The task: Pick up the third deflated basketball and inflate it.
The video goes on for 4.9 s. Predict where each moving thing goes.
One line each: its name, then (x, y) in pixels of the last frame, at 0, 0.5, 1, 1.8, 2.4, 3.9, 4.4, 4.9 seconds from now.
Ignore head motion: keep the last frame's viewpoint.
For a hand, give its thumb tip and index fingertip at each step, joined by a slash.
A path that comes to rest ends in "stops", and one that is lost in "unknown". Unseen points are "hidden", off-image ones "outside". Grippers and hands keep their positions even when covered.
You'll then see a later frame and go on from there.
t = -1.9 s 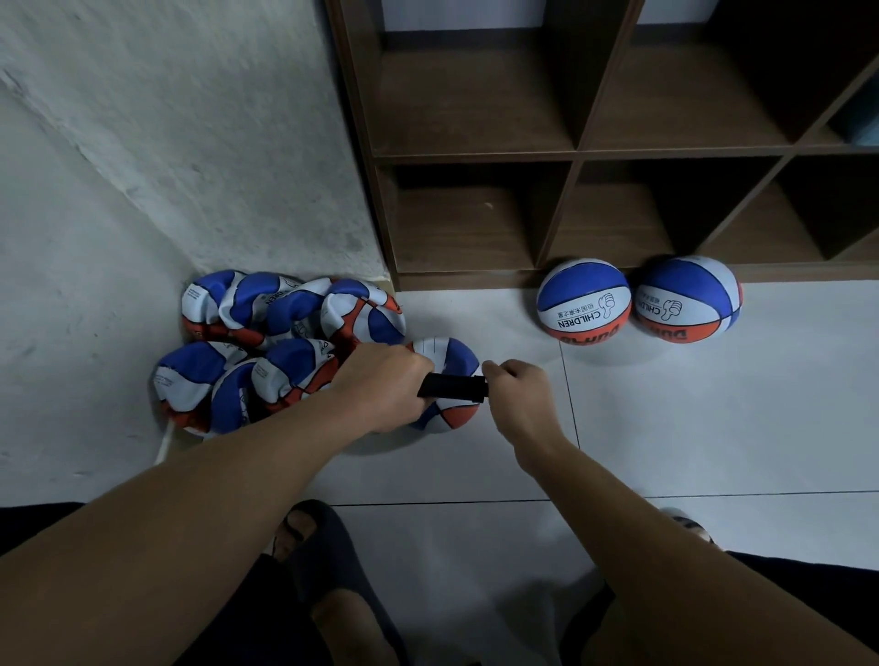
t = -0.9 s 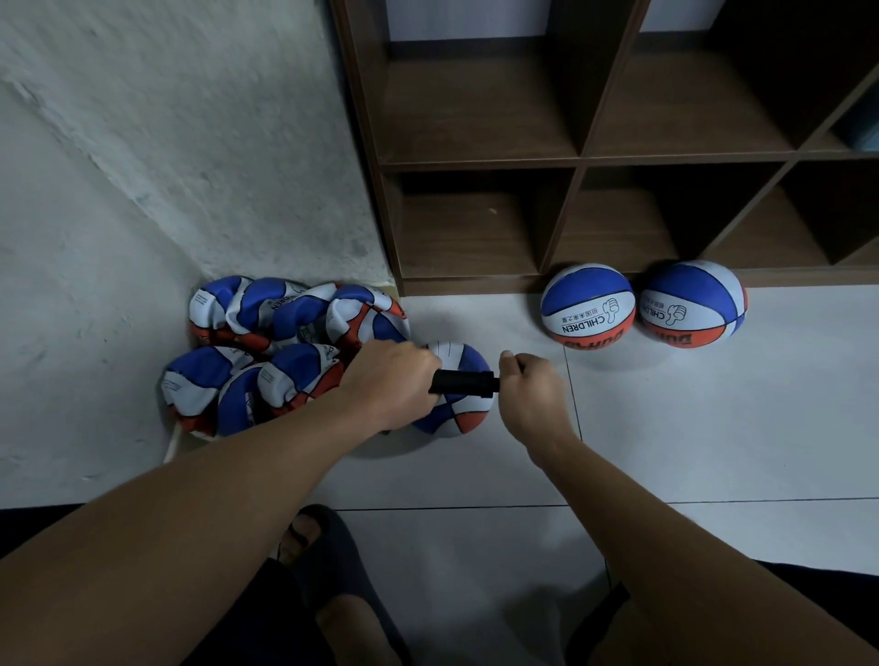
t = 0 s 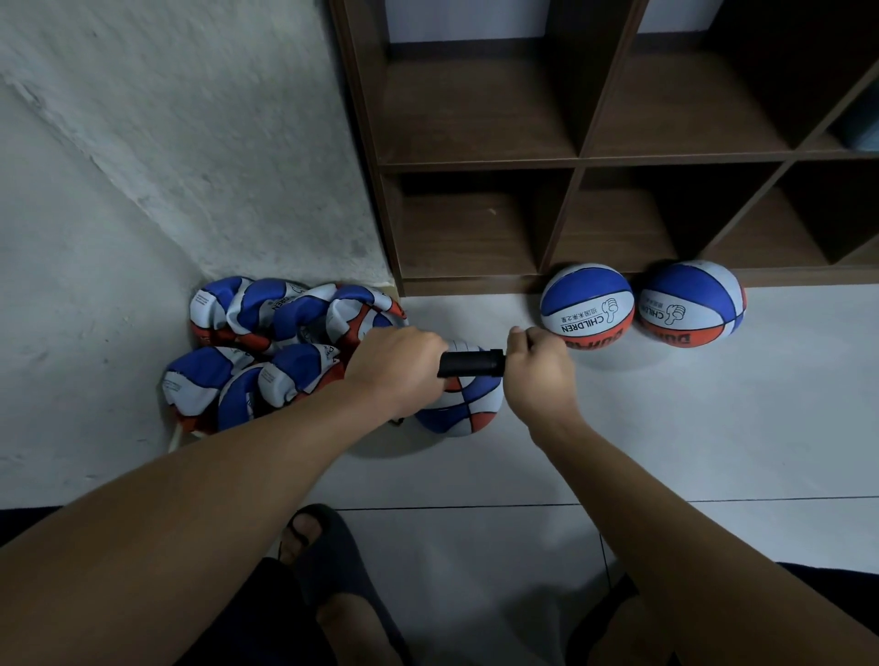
black hand pump with hose: (459, 364) (442, 363) (454, 373) (451, 368) (435, 366) (450, 385) (426, 369) (449, 395)
left hand: (435, 361)/(424, 370) (422, 359)/(405, 374) (433, 372)/(421, 383) (434, 370)/(418, 380) (415, 365)/(395, 381) (427, 384)/(417, 389) (400, 369)/(387, 378) (424, 393)/(413, 395)
right hand: (521, 327)/(515, 360) (555, 335)/(544, 355) (511, 347)/(503, 370) (509, 337)/(504, 363) (563, 337)/(556, 342) (500, 369)/(501, 387) (549, 359)/(550, 366) (498, 386)/(490, 401)

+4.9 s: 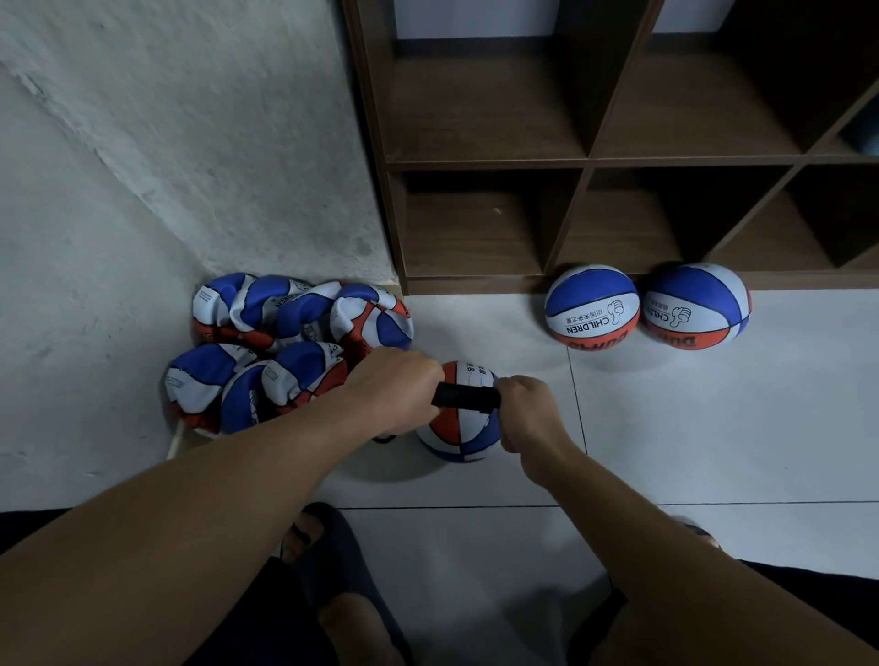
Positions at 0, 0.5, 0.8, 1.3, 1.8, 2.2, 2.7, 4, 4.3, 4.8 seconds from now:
black hand pump with hose: (455, 395) (434, 367) (450, 376) (453, 380) (449, 366) (451, 377) (441, 364) (424, 358) (450, 353) (468, 360)
blue, white and red basketball: (460, 415) (460, 415) (460, 415) (460, 415) (460, 415) (460, 415) (460, 415) (485, 405) (497, 395) (493, 399)
left hand: (430, 393)/(419, 395) (406, 371)/(391, 379) (429, 378)/(412, 385) (429, 383)/(418, 390) (425, 371)/(410, 380) (431, 378)/(420, 384) (416, 366)/(398, 376) (435, 388)/(415, 381) (466, 378)/(458, 376) (470, 391)/(463, 387)
right hand: (504, 387)/(496, 402) (557, 361)/(559, 368) (527, 360)/(518, 375) (510, 365)/(503, 383) (540, 336)/(531, 358) (498, 345)/(498, 374) (568, 339)/(561, 340) (473, 429)/(508, 369) (489, 418)/(525, 360) (478, 448)/(500, 355)

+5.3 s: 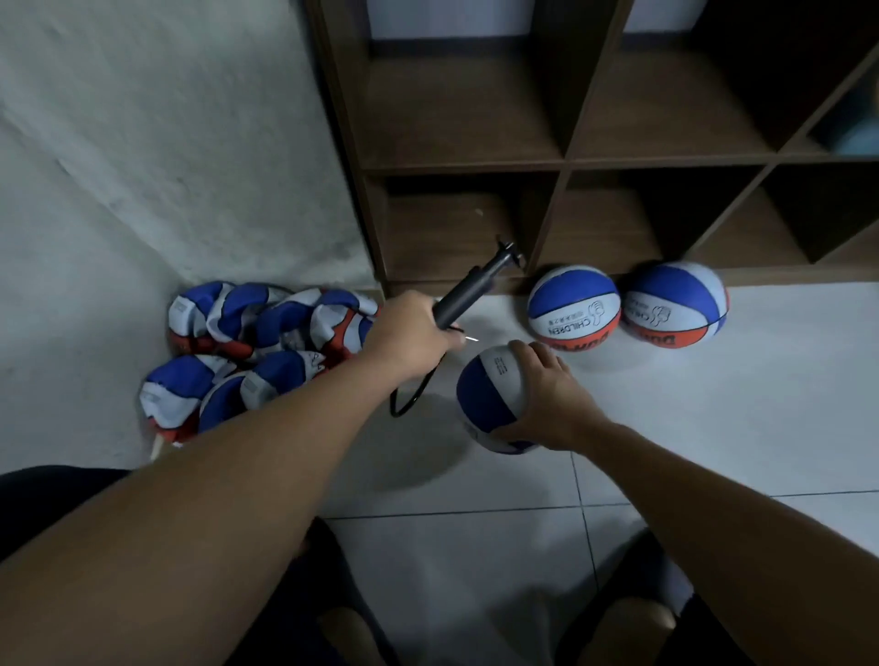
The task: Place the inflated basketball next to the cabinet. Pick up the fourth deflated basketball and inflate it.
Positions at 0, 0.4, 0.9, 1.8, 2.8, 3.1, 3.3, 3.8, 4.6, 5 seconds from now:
black hand pump with hose: (457, 299) (625, 189) (669, 261) (523, 220) (162, 269) (194, 254) (256, 223) (400, 237) (427, 266) (431, 269)
blue, white and red basketball: (505, 398) (787, 309) (819, 292) (765, 301) stops
deflated blue, white and red basketball: (343, 324) (343, 324) (343, 324) (343, 324) (337, 331) (357, 337) (386, 321) (474, 356) (463, 332) (461, 337)
left hand: (466, 338)/(449, 333) (633, 252)/(620, 246) (677, 299)/(666, 296) (528, 263)/(520, 260) (171, 317)/(167, 313) (202, 301)/(197, 298) (263, 261)/(255, 261) (414, 281)/(409, 287) (429, 302)/(415, 294) (429, 303)/(415, 295)
right hand: (490, 441)/(507, 344) (775, 365)/(779, 239) (785, 319)/(856, 255) (684, 315)/(685, 267) (335, 348)/(339, 291) (365, 336)/(368, 307) (383, 332)/(406, 294) (463, 349)/(499, 344) (448, 358)/(475, 326) (446, 363)/(468, 329)

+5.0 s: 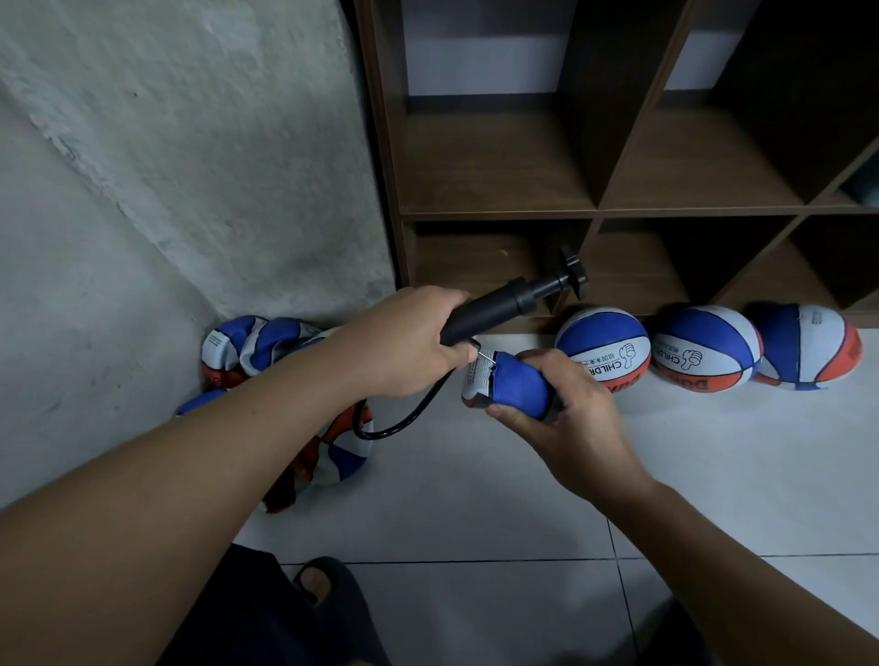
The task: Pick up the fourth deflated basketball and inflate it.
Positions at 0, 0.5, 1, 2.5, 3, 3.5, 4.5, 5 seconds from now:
black hand pump with hose: (479, 314) (479, 313) (485, 325) (484, 344) (463, 362) (471, 399) (473, 424) (486, 423)
deflated blue, white and red basketball: (510, 383) (513, 383) (509, 385) (498, 406) (509, 442) (424, 540) stops
left hand: (477, 348)/(462, 339) (477, 349)/(467, 340) (477, 354)/(460, 348) (478, 385)/(468, 378) (468, 395)/(446, 397) (467, 425)/(444, 422) (456, 437)/(436, 435) (478, 428)/(464, 432)
right hand: (492, 409)/(513, 374) (496, 404)/(517, 377) (487, 407)/(511, 379) (477, 424)/(493, 396) (501, 446)/(509, 428) (540, 414)/(532, 412) (605, 417)/(593, 421) (538, 396)/(529, 415)

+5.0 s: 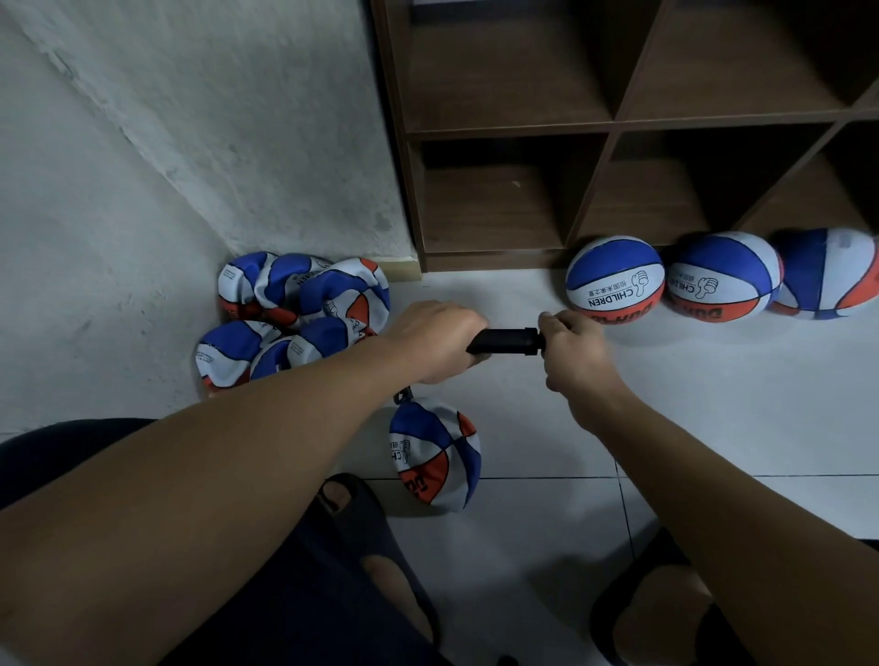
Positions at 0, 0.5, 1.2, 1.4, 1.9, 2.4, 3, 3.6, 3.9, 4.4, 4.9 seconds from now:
black hand pump with hose: (493, 341) (489, 335) (467, 332) (471, 336) (490, 339) (492, 337) (468, 324) (489, 355) (470, 337) (496, 350) (472, 346)
left hand: (485, 346)/(471, 349) (473, 342)/(455, 348) (448, 339)/(428, 344) (452, 339)/(437, 344) (478, 342)/(464, 346) (471, 343)/(461, 344) (445, 328)/(432, 334) (471, 356)/(460, 358) (447, 338)/(429, 349) (475, 355)/(463, 359) (440, 352)/(426, 361)
right hand: (545, 313)/(535, 332) (583, 305)/(569, 316) (598, 319)/(600, 319) (566, 314)/(556, 328) (546, 310)/(537, 332) (567, 304)/(553, 325) (608, 304)/(606, 326) (543, 320)/(531, 348) (589, 314)/(582, 326) (547, 320)/(534, 345) (599, 339)/(599, 345)

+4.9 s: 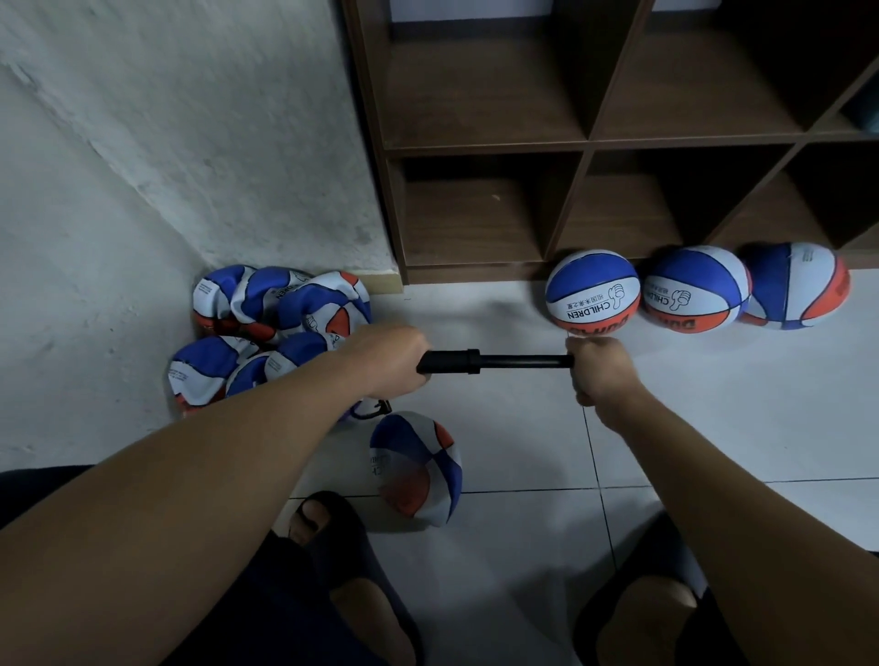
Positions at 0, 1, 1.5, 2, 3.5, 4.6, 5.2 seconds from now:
black hand pump with hose: (452, 361) (457, 358) (470, 358) (463, 352) (471, 356) (462, 350) (474, 351)
left hand: (420, 368)/(406, 377) (432, 359)/(417, 367) (447, 359)/(438, 363) (437, 357)/(425, 365) (461, 360)/(441, 364) (448, 356)/(430, 359) (457, 353)/(441, 356)
right hand: (577, 353)/(577, 359) (583, 333)/(572, 331) (520, 330)/(510, 353) (574, 317)/(565, 327) (515, 322)/(509, 345) (551, 328)/(548, 342) (524, 318)/(515, 342)

